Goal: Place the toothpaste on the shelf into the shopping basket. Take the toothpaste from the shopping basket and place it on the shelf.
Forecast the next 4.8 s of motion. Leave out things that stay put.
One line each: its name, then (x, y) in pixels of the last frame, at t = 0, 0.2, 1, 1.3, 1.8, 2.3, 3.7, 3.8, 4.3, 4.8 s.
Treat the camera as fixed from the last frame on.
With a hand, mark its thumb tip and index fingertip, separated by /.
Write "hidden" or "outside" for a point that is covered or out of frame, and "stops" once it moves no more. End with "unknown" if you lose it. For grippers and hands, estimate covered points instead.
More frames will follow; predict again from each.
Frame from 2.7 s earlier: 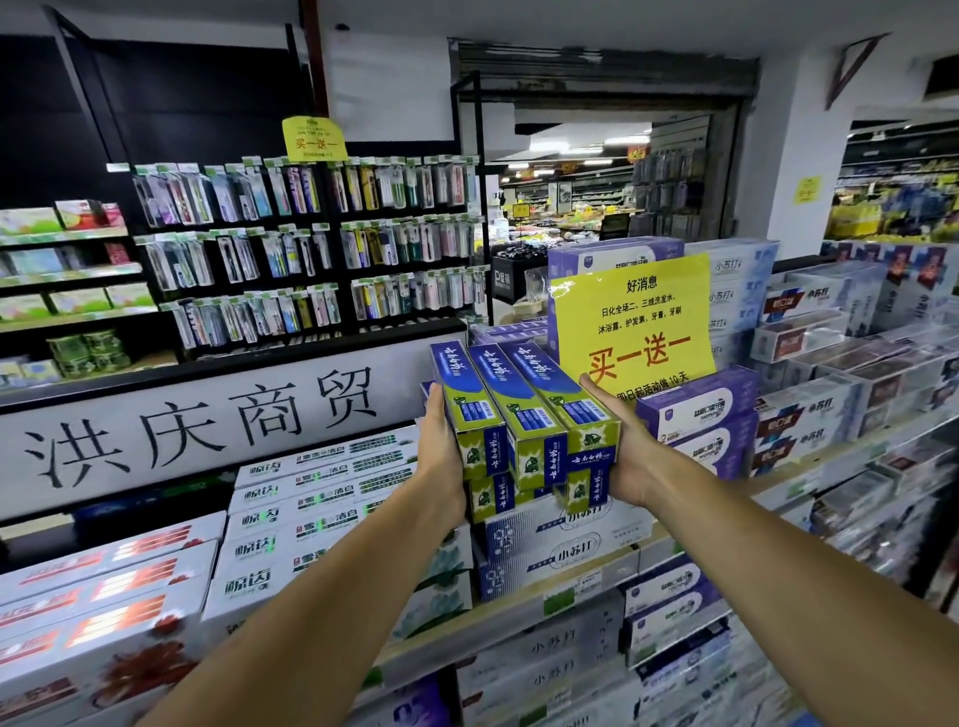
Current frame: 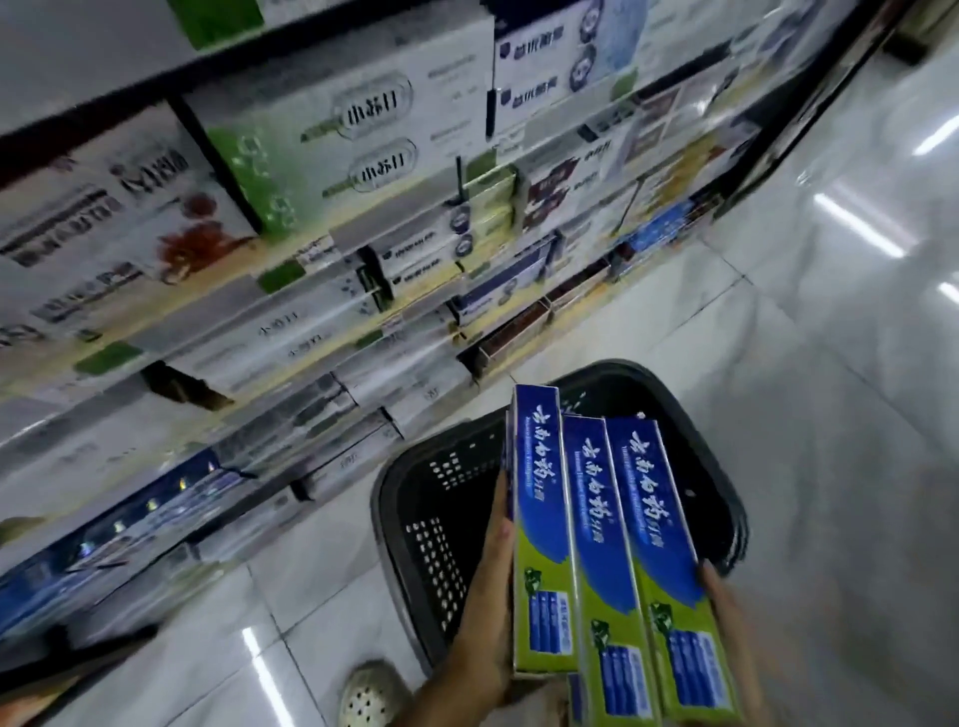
bunch of blue-green toothpaste boxes: hidden (560, 538) (539, 536) (529, 539) (544, 558) stops
black shopping basket: (554, 517) (554, 517) (554, 517) (554, 517) (554, 517) (596, 539) (610, 483) (608, 475) hidden hidden
white and blue toothpaste box: hidden hidden hidden hidden hidden (526, 421) (542, 407) (545, 389) (684, 5) hidden

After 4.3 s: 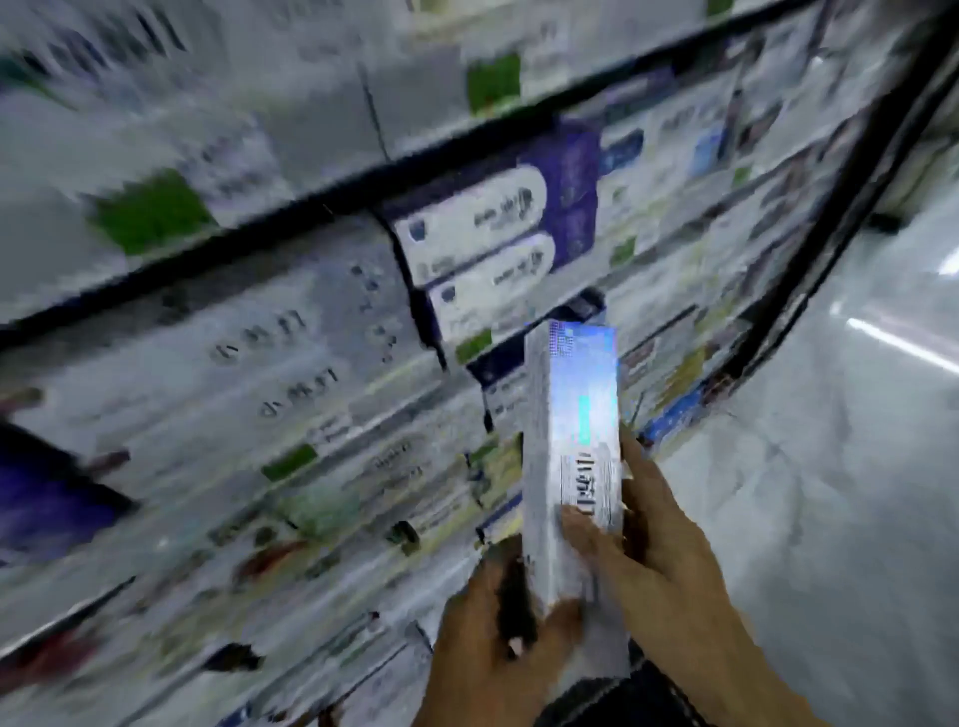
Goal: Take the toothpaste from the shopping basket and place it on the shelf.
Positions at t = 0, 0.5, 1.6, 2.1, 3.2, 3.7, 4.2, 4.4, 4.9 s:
white and blue toothpaste box: (575, 487) hidden outside outside hidden hidden hidden hidden hidden

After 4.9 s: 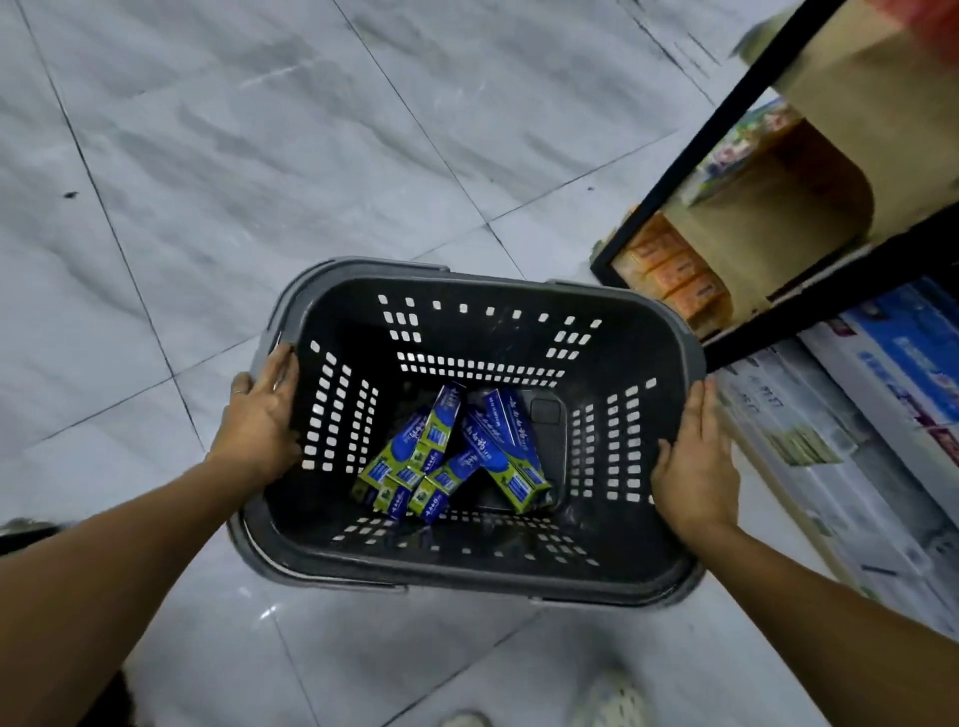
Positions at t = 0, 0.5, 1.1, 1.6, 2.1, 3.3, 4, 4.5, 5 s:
black shopping basket: (472, 435) (429, 221) (477, 38) outside outside outside outside outside outside
left hand: (294, 441)/(293, 351) (276, 228)/(270, 158) (357, 27)/outside outside outside outside outside outside outside
right hand: (664, 444)/(699, 384) (591, 234)/(618, 175) (613, 73)/(645, 17) outside outside outside outside outside outside

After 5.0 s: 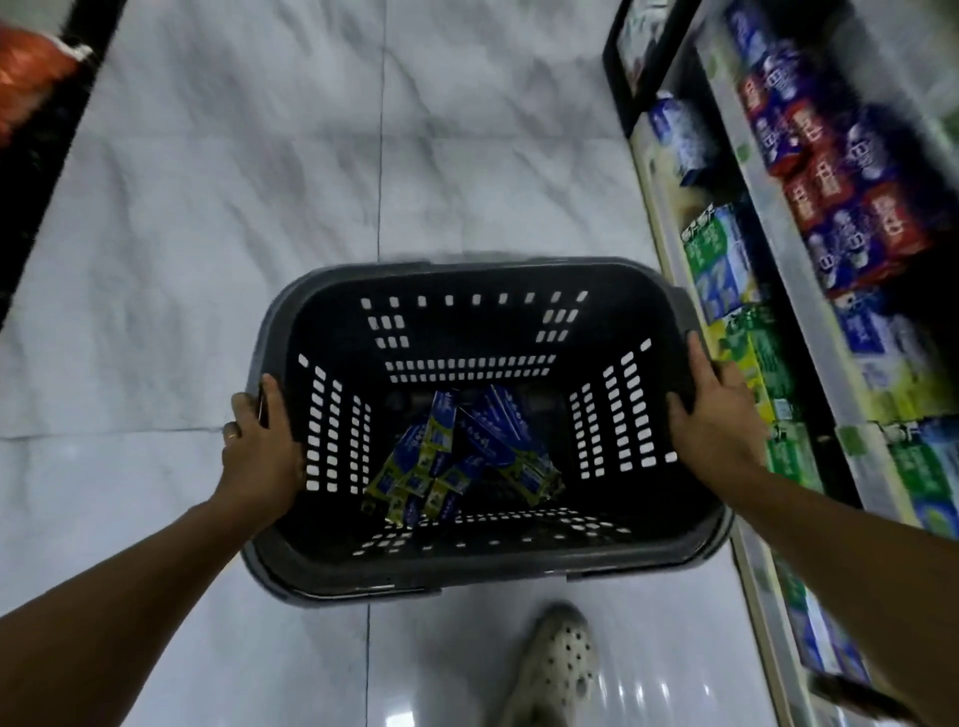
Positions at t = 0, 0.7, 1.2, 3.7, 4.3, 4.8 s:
black shopping basket: (482, 430) (594, 205) (639, 168) hidden hidden hidden
left hand: (311, 448)/(266, 378) (465, 164)/(473, 100) (547, 108)/(566, 57) unknown
right hand: (669, 395)/(697, 331) (747, 266)/(805, 219) (761, 262)/(835, 225) unknown

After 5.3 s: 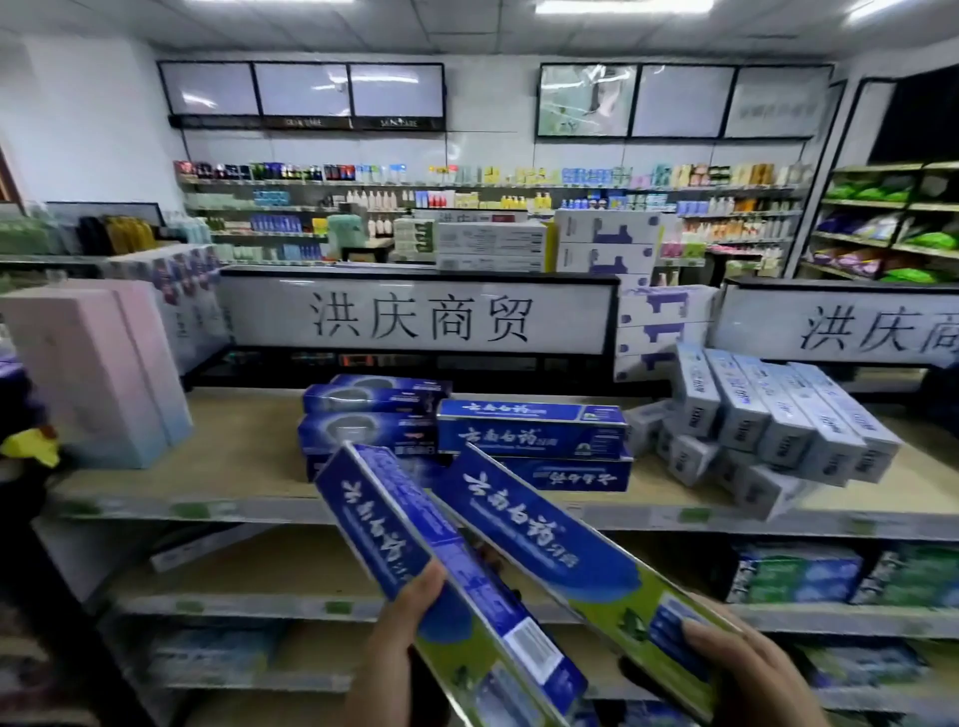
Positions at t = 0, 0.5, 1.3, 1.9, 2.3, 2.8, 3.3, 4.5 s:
blue-green toothpaste box: (668, 464) (704, 447) (605, 365) (662, 380) (721, 378) (779, 385) (791, 379) (761, 407)
blue-green toothpaste box: (787, 497) (781, 468) (687, 397) (733, 409) (787, 407) (842, 413) (860, 410) (805, 431)
stack of pale blue toothpaste boxes: (764, 430) (764, 430) (784, 422) (870, 425) (918, 417) outside outside outside
pale blue toothpaste box: (694, 390) (694, 390) (694, 390) (694, 390) (694, 390) (694, 390) (778, 381) (926, 374)

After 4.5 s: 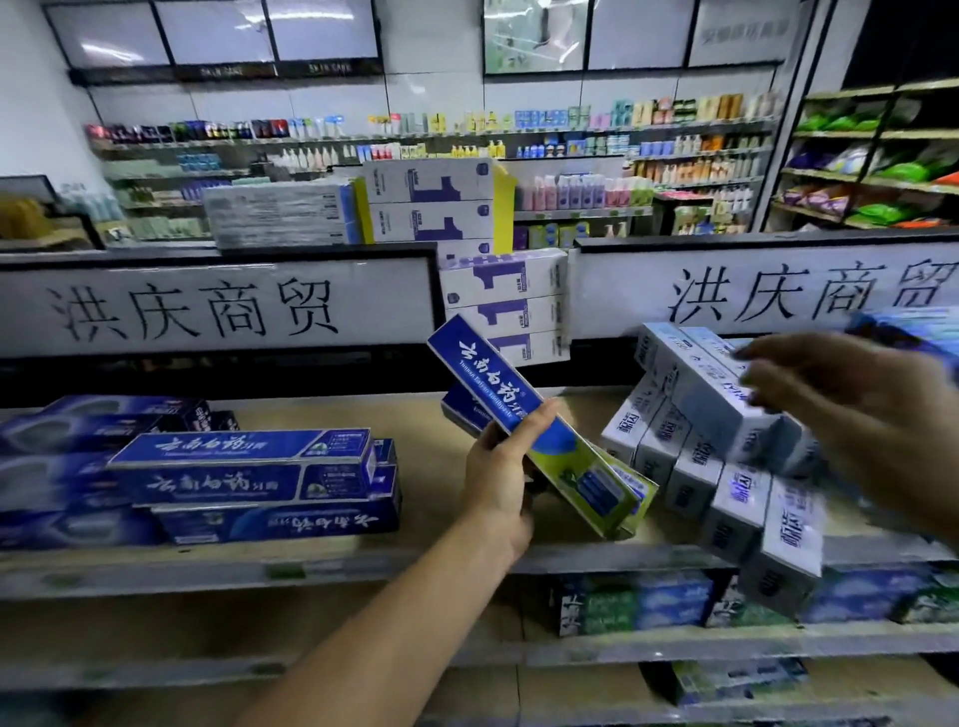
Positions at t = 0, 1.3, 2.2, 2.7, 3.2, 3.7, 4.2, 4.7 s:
blue-green toothpaste box: (532, 424) (546, 417) (582, 399) (561, 415) (561, 429) (530, 467) (514, 465) (508, 466)
blue-green toothpaste box: (577, 457) (548, 496) (539, 487) (519, 508) (512, 519) stops
left hand: (561, 414)/(543, 412) (497, 457)/(497, 423) (498, 509)/(507, 445) (470, 506)/(491, 450) (460, 446)/(457, 435) (457, 499)/(479, 426) (460, 507)/(485, 441) (460, 516)/(478, 440)
right hand: (760, 370)/(740, 367) (582, 483)/(564, 402) (641, 477)/(610, 384) (623, 439)/(586, 390) (616, 434)/(583, 408) (578, 501)/(552, 430) (549, 514)/(533, 429) (552, 514)/(531, 436)

